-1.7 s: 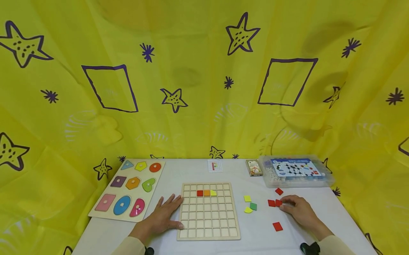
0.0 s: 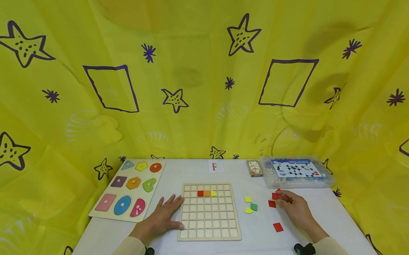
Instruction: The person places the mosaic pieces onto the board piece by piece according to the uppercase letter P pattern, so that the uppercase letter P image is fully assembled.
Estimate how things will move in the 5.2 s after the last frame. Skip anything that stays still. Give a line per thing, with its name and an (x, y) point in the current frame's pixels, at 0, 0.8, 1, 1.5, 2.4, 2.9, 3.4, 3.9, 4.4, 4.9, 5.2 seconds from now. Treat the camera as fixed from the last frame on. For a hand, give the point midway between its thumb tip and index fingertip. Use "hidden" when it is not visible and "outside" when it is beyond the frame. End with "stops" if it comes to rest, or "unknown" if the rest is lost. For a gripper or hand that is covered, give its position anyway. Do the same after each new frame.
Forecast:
red square mosaic tile: (275, 196) (246, 188) (237, 188) (216, 190) (202, 197) stops
right hand: (280, 197) (251, 189) (242, 188) (220, 191) (205, 199) (204, 200) (203, 201) (204, 201) (207, 195) (232, 190) (257, 192)

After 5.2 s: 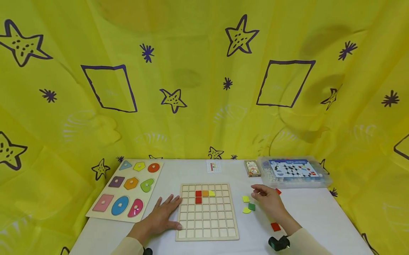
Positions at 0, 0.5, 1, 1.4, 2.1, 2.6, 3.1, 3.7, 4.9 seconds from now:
red square mosaic tile: (269, 204) (269, 204) (270, 203) (269, 202) (266, 194) (255, 191) (243, 190) (226, 193) (202, 200)
right hand: (255, 192) (276, 199) (274, 204) (275, 203) (271, 196) (261, 192) (248, 191) (231, 194) (206, 201)

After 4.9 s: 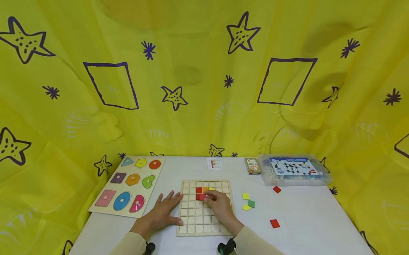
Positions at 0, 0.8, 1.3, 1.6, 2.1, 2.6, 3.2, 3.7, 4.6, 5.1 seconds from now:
red square mosaic tile: (275, 223) (275, 223) (275, 223) (275, 223) (275, 223) (275, 223) (275, 223) (275, 223) (273, 214) (272, 213)
right hand: (206, 198) (203, 203) (203, 204) (203, 204) (203, 204) (203, 202) (222, 198) (258, 207) (274, 217) (275, 214)

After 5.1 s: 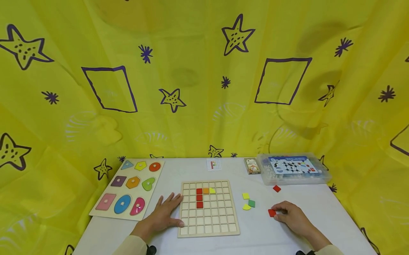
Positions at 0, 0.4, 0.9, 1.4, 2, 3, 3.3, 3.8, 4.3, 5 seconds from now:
red square mosaic tile: (272, 212) (272, 206) (269, 199) (261, 192) (248, 186) (227, 187) (220, 189) (210, 193) (203, 204) (200, 211)
right hand: (275, 213) (276, 207) (275, 200) (267, 194) (254, 186) (231, 188) (224, 190) (215, 194) (207, 205) (203, 212)

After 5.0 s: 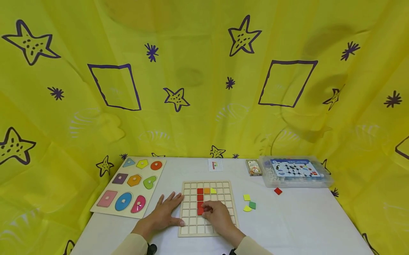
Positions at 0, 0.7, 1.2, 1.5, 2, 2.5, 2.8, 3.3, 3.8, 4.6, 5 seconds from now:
red square mosaic tile: (278, 191) (278, 191) (278, 191) (278, 191) (278, 191) (278, 191) (278, 191) (275, 193) (271, 197) (273, 193) (268, 191)
right hand: (204, 212) (204, 213) (203, 210) (206, 206) (236, 187) (274, 186) (283, 189) (280, 195) (277, 198) (278, 195) (275, 193)

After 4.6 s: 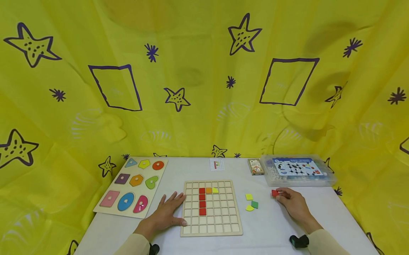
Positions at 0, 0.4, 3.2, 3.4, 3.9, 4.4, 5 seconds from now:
red square mosaic tile: (275, 193) (270, 191) (220, 200) (215, 202) (204, 212) (202, 218) (202, 219)
right hand: (280, 195) (277, 192) (223, 200) (218, 203) (208, 213) (205, 219) (206, 221)

